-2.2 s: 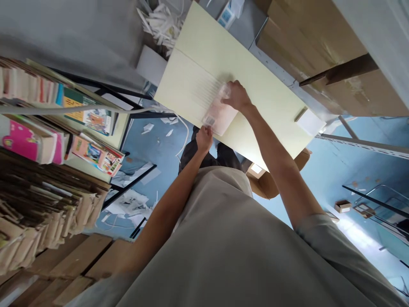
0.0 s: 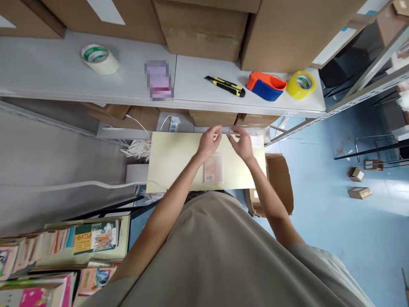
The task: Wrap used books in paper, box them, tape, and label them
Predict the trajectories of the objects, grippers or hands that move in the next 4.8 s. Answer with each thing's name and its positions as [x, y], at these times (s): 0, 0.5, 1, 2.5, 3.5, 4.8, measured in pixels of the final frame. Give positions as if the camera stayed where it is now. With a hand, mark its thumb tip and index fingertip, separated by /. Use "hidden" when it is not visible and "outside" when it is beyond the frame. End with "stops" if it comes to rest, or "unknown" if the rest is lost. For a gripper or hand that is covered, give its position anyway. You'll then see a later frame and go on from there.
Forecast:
yellow and black utility knife: [226, 86] [223, 84] [227, 146] [205, 163] [217, 152] [229, 84]
left hand: [219, 134]/[222, 128] [224, 98]/[224, 93] [201, 176]/[203, 166] [200, 168]/[205, 158] [205, 165]/[207, 153] [215, 177]/[212, 172]
right hand: [227, 134]/[229, 129] [224, 87]/[227, 83] [229, 154]/[230, 146] [206, 167]/[207, 159] [217, 159]/[216, 146] [219, 168]/[222, 168]

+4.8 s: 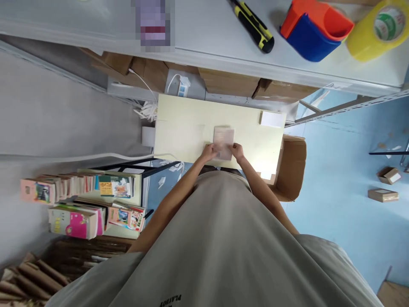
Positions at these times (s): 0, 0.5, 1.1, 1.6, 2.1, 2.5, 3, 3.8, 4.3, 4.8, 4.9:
pink book wrapped in translucent paper: [223, 143] [230, 143] [242, 138] [246, 145] [244, 144] [233, 141] [226, 149] [173, 133] [169, 115] stops
right hand: [225, 145]/[228, 146] [232, 148]/[231, 145] [252, 146]/[251, 136] [254, 144]/[249, 152] [262, 147]/[251, 151] [233, 152]/[230, 152] [242, 153]/[245, 137] [177, 131]/[185, 128] [176, 118]/[185, 113] [146, 154]/[152, 143] [134, 173]/[140, 160]

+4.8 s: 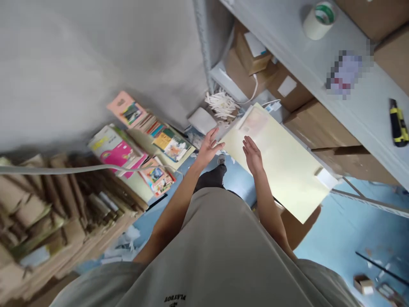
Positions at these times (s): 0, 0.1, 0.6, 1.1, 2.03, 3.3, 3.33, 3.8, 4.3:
small cardboard box with white labels: hidden outside outside outside outside outside outside outside [179, 155]
left hand: [226, 143]/[219, 127] [211, 158]/[206, 142] [85, 267]/[86, 233] outside outside outside unknown
right hand: [246, 143]/[245, 136] [235, 152]/[233, 143] [138, 225]/[143, 208] outside/[36, 260] outside/[30, 257] outside outside outside [198, 224]/[207, 207]

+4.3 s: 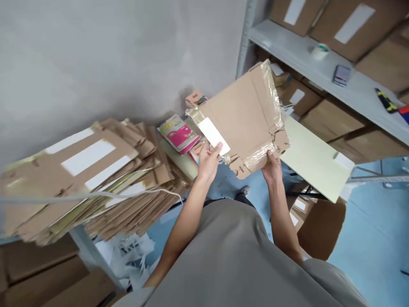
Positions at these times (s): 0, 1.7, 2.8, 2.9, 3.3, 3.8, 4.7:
small cardboard box with white labels: [240, 119] [313, 150] [316, 154] [316, 154] [313, 157] [315, 154] [315, 151]
left hand: [220, 141]/[216, 132] [312, 133]/[304, 137] [314, 150]/[312, 146] [315, 150]/[312, 145] [308, 145]/[314, 142] [313, 142]/[316, 140] [321, 132]/[318, 134]
right hand: [268, 151]/[267, 147] [344, 153]/[333, 153] [333, 163]/[332, 158] [335, 161]/[332, 159] [339, 158]/[337, 156] [343, 155]/[335, 157] [352, 152]/[338, 155]

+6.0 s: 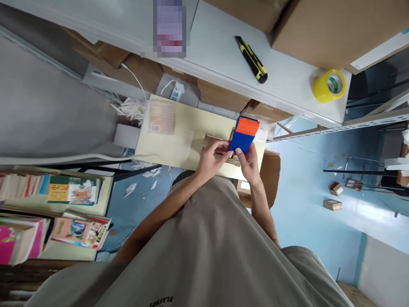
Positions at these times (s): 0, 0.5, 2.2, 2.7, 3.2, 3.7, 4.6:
small cardboard box with white labels: [219, 147] [210, 147] [225, 148] [220, 149] [220, 151] [221, 153] [227, 156]
orange and blue tape dispenser: [243, 136] hidden [217, 147] [213, 148] [219, 154] [236, 158] [253, 164]
left hand: [234, 151]/[230, 147] [193, 132]/[206, 141] [206, 142]/[207, 147] [214, 153]/[208, 133] [214, 155]/[213, 148] [210, 158]/[208, 144] [219, 145]/[218, 151]

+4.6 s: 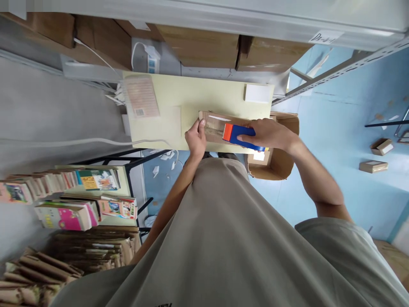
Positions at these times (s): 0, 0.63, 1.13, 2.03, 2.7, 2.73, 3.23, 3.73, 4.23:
small cardboard box with white labels: [220, 129] [213, 127] [209, 125] [213, 123] [199, 123] [199, 123] [211, 122] [204, 121] [205, 124]
orange and blue tape dispenser: [243, 136] [267, 137] [269, 135] [254, 120] outside outside outside stops
left hand: [202, 118]/[205, 125] [189, 117]/[190, 129] [186, 114]/[186, 127] [189, 106]/[180, 103] [255, 49]/outside [247, 55]/[270, 10] [194, 122]/[195, 123] [186, 117]/[186, 116] [189, 141]/[192, 140]
right hand: [238, 138]/[251, 141] [260, 139]/[277, 142] [265, 137]/[276, 140] [252, 124]/[261, 127] outside outside [232, 124]/[238, 121] [230, 128]/[227, 128] [229, 139]/[227, 141]

